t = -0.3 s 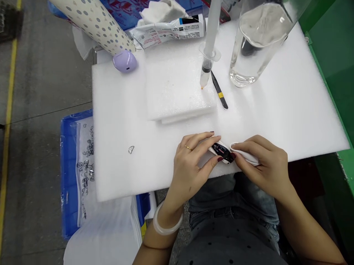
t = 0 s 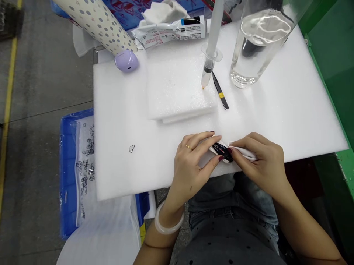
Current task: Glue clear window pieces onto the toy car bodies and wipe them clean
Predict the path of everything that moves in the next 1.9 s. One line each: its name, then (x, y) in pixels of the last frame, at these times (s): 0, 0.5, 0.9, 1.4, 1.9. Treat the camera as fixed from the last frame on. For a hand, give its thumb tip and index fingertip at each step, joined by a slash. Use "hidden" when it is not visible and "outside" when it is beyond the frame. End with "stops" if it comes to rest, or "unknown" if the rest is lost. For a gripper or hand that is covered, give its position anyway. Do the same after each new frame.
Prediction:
small white wiping cloth: (244, 152) (243, 151) (241, 154) (249, 160) (239, 159)
right hand: (232, 147)/(230, 148) (231, 146)/(230, 149) (229, 147)/(231, 152) (241, 155)/(239, 153) (230, 150)/(228, 146)

